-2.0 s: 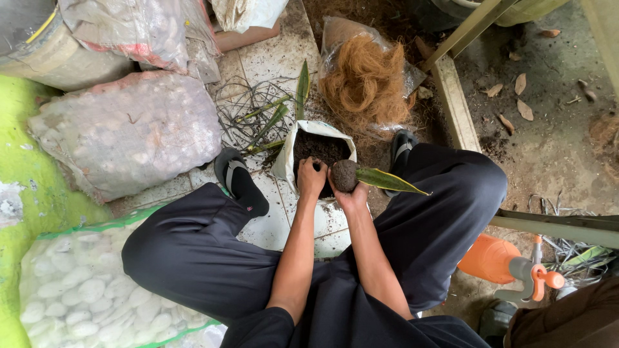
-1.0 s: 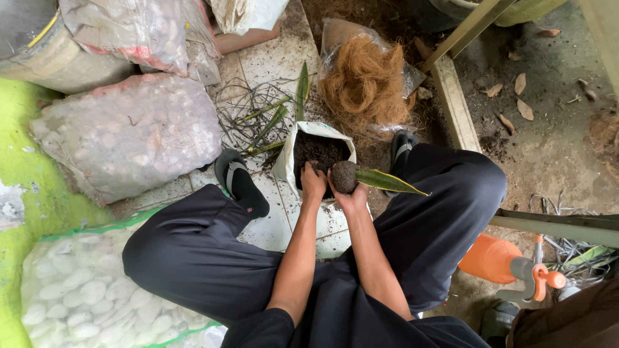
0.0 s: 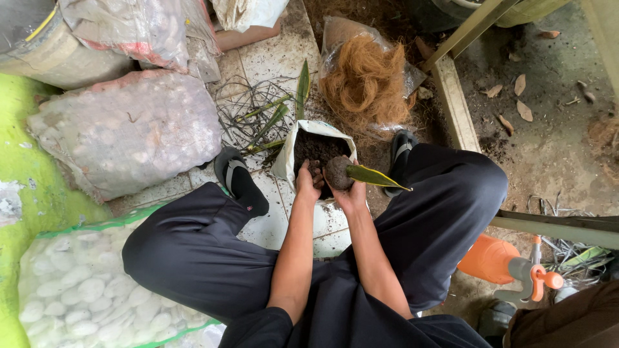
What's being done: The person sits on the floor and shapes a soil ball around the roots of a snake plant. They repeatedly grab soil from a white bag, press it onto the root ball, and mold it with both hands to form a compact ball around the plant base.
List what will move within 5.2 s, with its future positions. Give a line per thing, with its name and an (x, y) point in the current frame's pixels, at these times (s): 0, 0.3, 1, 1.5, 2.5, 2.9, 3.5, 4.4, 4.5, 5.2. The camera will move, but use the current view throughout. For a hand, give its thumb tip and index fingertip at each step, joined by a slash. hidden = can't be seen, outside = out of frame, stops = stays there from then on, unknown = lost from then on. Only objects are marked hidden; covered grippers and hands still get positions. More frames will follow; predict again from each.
left hand: (309, 148)/(319, 152) (315, 149)/(323, 156) (309, 150)/(322, 155) (331, 157)/(330, 155) (332, 155)/(325, 157) (328, 151)/(324, 155) (317, 151)/(314, 155) (317, 157)/(316, 154) stops

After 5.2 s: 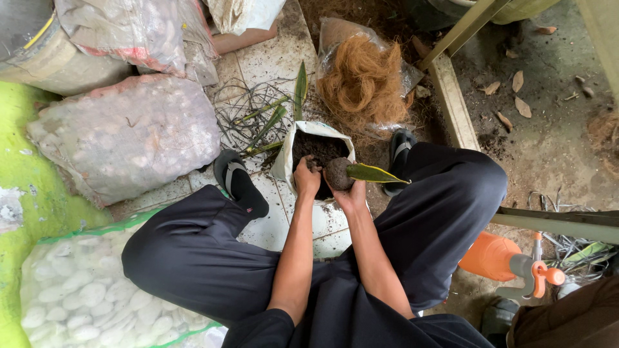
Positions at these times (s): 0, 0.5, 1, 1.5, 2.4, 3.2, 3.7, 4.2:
left hand: (316, 158)/(313, 152) (326, 155)/(316, 166) (335, 174)/(317, 146) (316, 153)/(315, 148) (316, 147)/(318, 168) (327, 157)/(311, 139) (318, 160)/(311, 160) (318, 156)/(319, 149)

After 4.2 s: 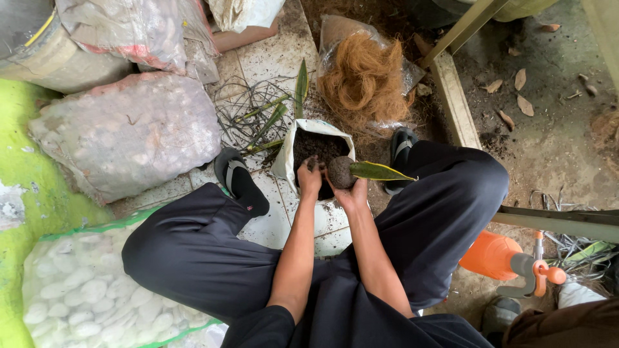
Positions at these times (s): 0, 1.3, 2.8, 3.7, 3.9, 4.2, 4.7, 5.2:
left hand: (318, 154)/(319, 147) (313, 149)/(319, 145) (329, 159)/(311, 161) (327, 162)/(318, 163) (328, 160)/(318, 166) (320, 155)/(314, 164) (327, 171)/(306, 156) (318, 156)/(314, 158)

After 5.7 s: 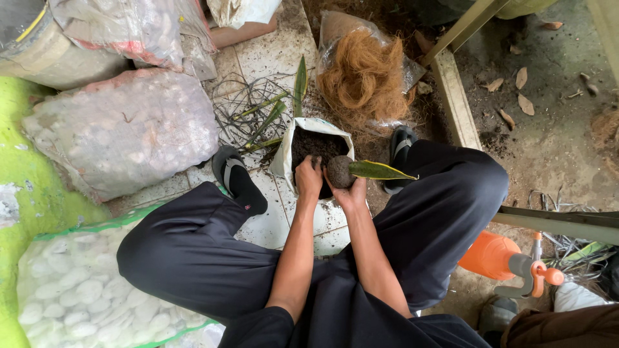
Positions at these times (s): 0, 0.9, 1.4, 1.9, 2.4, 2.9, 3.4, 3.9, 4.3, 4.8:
left hand: (320, 156)/(315, 157) (334, 178)/(307, 158) (324, 172)/(308, 159) (320, 151)/(312, 149) (327, 157)/(332, 149) (323, 155)/(329, 149) (318, 150)/(323, 150) (318, 161)/(311, 153) (335, 176)/(327, 148) (318, 160)/(322, 146)
right hand: (356, 158)/(346, 154) (362, 157)/(346, 153) (362, 156)/(344, 152) (360, 155)/(344, 152) (363, 153)/(346, 148) (370, 157)/(344, 151) (371, 159)/(349, 151) (372, 162)/(350, 155) (368, 164)/(348, 156) (367, 159)/(349, 154)

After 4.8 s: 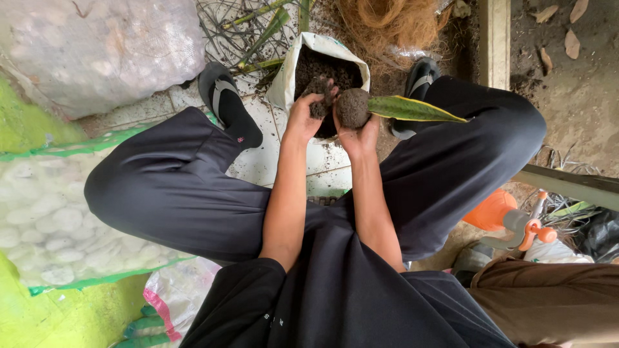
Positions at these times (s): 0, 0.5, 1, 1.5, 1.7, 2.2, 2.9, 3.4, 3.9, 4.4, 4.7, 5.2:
snake plant with soil root ball: (354, 107) (349, 108) (329, 111) (325, 120) (323, 122) (324, 118) (320, 126) (326, 110) (346, 100) (366, 81) (373, 89) (350, 104)
left hand: (321, 89)/(328, 72) (310, 78)/(334, 83) (315, 92)/(329, 93) (317, 92)/(331, 100) (320, 98)/(331, 108) (323, 95)/(335, 92) (317, 102)/(327, 111) (306, 91)/(321, 87) (317, 81)/(318, 77) (323, 90)/(316, 103) (330, 96)/(334, 85) (329, 88)/(339, 67)
right hand: (378, 94)/(357, 85) (374, 94)/(362, 84) (345, 98)/(340, 91) (340, 97)/(330, 92) (339, 101)/(329, 97) (340, 98)/(332, 93) (335, 107)/(325, 104) (352, 90)/(329, 83) (371, 84)/(351, 73) (388, 63)/(367, 52) (389, 66)/(366, 58) (365, 86)/(341, 82)

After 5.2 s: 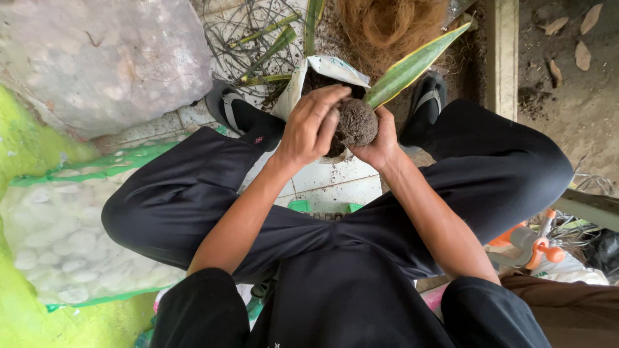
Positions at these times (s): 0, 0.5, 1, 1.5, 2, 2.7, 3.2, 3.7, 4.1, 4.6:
snake plant with soil root ball: (356, 122) (354, 138) (359, 128) (348, 132) (349, 132) (349, 131) (348, 129) (341, 126) (342, 121) (347, 122)
left hand: (335, 110)/(345, 90) (360, 136)/(367, 126) (355, 142)/(368, 111) (310, 81)/(333, 67) (317, 80)/(336, 73) (322, 74)/(340, 66) (329, 81)/(334, 73) (296, 101)/(316, 79) (300, 80)/(320, 58) (331, 84)/(333, 48)
right hand: (371, 102)/(346, 98) (359, 111)/(348, 115) (376, 102)/(353, 101) (362, 105)/(344, 108) (360, 108)/(346, 109) (361, 106)/(343, 109) (362, 105)/(339, 105) (359, 108)/(332, 106) (364, 98)/(336, 98) (364, 100)/(338, 96)

